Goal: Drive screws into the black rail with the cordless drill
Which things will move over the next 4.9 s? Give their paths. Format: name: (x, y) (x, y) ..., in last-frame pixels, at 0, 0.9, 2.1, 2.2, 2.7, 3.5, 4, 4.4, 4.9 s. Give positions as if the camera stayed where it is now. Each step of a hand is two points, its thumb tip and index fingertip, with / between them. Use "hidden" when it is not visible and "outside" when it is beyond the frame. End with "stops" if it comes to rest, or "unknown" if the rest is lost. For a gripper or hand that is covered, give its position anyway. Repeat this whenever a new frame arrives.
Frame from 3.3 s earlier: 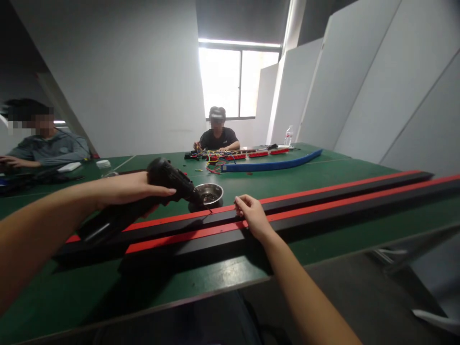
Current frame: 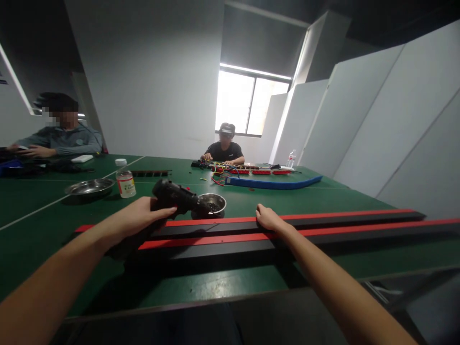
black cordless drill: (162, 208) (167, 223) (159, 220) (160, 220) (160, 221) (165, 227) stops
left hand: (180, 210)/(171, 218) (178, 214)/(179, 224) (168, 214)/(173, 222) (168, 214)/(173, 222) (169, 215)/(172, 222) (177, 221)/(177, 231) (177, 219)/(176, 233) stops
right hand: (257, 210)/(257, 214) (233, 209)/(235, 215) unknown

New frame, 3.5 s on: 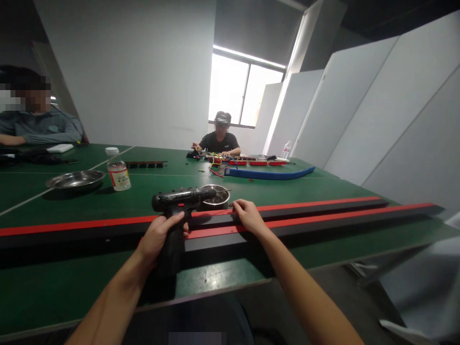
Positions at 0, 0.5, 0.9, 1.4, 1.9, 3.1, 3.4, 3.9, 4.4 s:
right hand: (234, 203)/(230, 209) (238, 200)/(244, 211) (238, 202)/(238, 207) (236, 203)/(237, 211) (234, 204)/(239, 214) (236, 202)/(240, 207) stops

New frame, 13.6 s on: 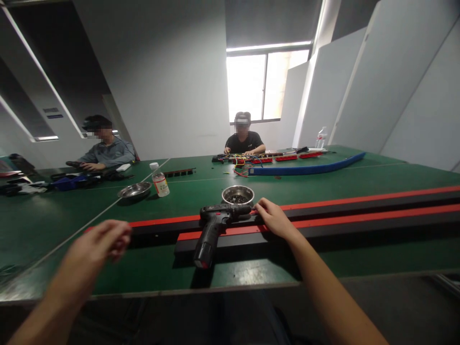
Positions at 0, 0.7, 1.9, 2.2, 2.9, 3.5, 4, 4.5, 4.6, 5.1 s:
black cordless drill: (213, 227) (208, 221) (198, 215) (199, 215) (200, 215) (200, 217) (200, 216) (200, 216) (201, 216) (195, 204)
left hand: (142, 233)/(146, 236) (212, 226)/(209, 223) (207, 218)/(210, 221) (208, 219)/(205, 225) (208, 220)/(207, 226) (209, 221)/(209, 225) (209, 221)/(209, 225) (209, 221)/(209, 226) (209, 221)/(209, 226) (210, 206)/(208, 213)
right hand: (256, 205)/(257, 211) (272, 194)/(267, 197) (254, 192)/(258, 202) (254, 192)/(258, 201) (253, 192)/(258, 202) (254, 191)/(258, 201) (255, 191)/(258, 201) (254, 192)/(258, 201) (254, 192)/(258, 202) (253, 196)/(254, 202)

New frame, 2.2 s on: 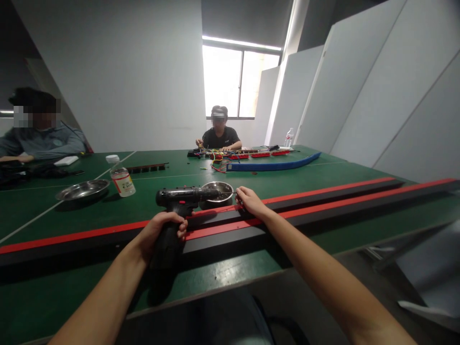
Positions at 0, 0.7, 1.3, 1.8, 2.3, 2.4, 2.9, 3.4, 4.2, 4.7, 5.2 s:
black cordless drill: (175, 217) (176, 216) (175, 219) (176, 218) (176, 218) (176, 218) (169, 204) (181, 190) (217, 163) (216, 163) (201, 183)
left hand: (185, 220)/(181, 228) (185, 221)/(184, 229) (187, 222)/(187, 227) (187, 222)/(187, 227) (187, 222)/(186, 228) (186, 222)/(186, 228) (188, 206)/(186, 214) (199, 200)/(192, 197) (232, 173)/(213, 160) (228, 176)/(213, 163) (205, 200)/(197, 201)

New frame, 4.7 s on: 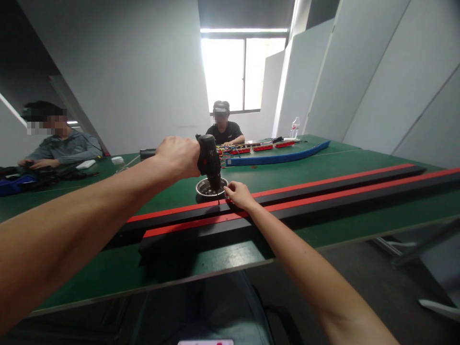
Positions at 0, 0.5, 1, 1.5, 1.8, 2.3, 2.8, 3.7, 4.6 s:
black cordless drill: (203, 158) (185, 177) (166, 203) (167, 212) (165, 212) (168, 213) (171, 212) (171, 214) (174, 217)
left hand: (213, 170)/(200, 159) (188, 193)/(180, 194) (177, 199)/(178, 205) (179, 206)/(182, 215) (176, 205)/(179, 212) (178, 204)/(182, 212) (180, 201)/(184, 212) (181, 206)/(183, 214) (184, 210)/(187, 221)
right hand: (224, 188)/(227, 194) (225, 188)/(227, 191) (219, 184)/(220, 185) (207, 196)/(208, 193) (206, 191)/(211, 194) (268, 182)/(269, 184) (266, 184)/(267, 188) (228, 188)/(231, 194) (230, 178)/(237, 190)

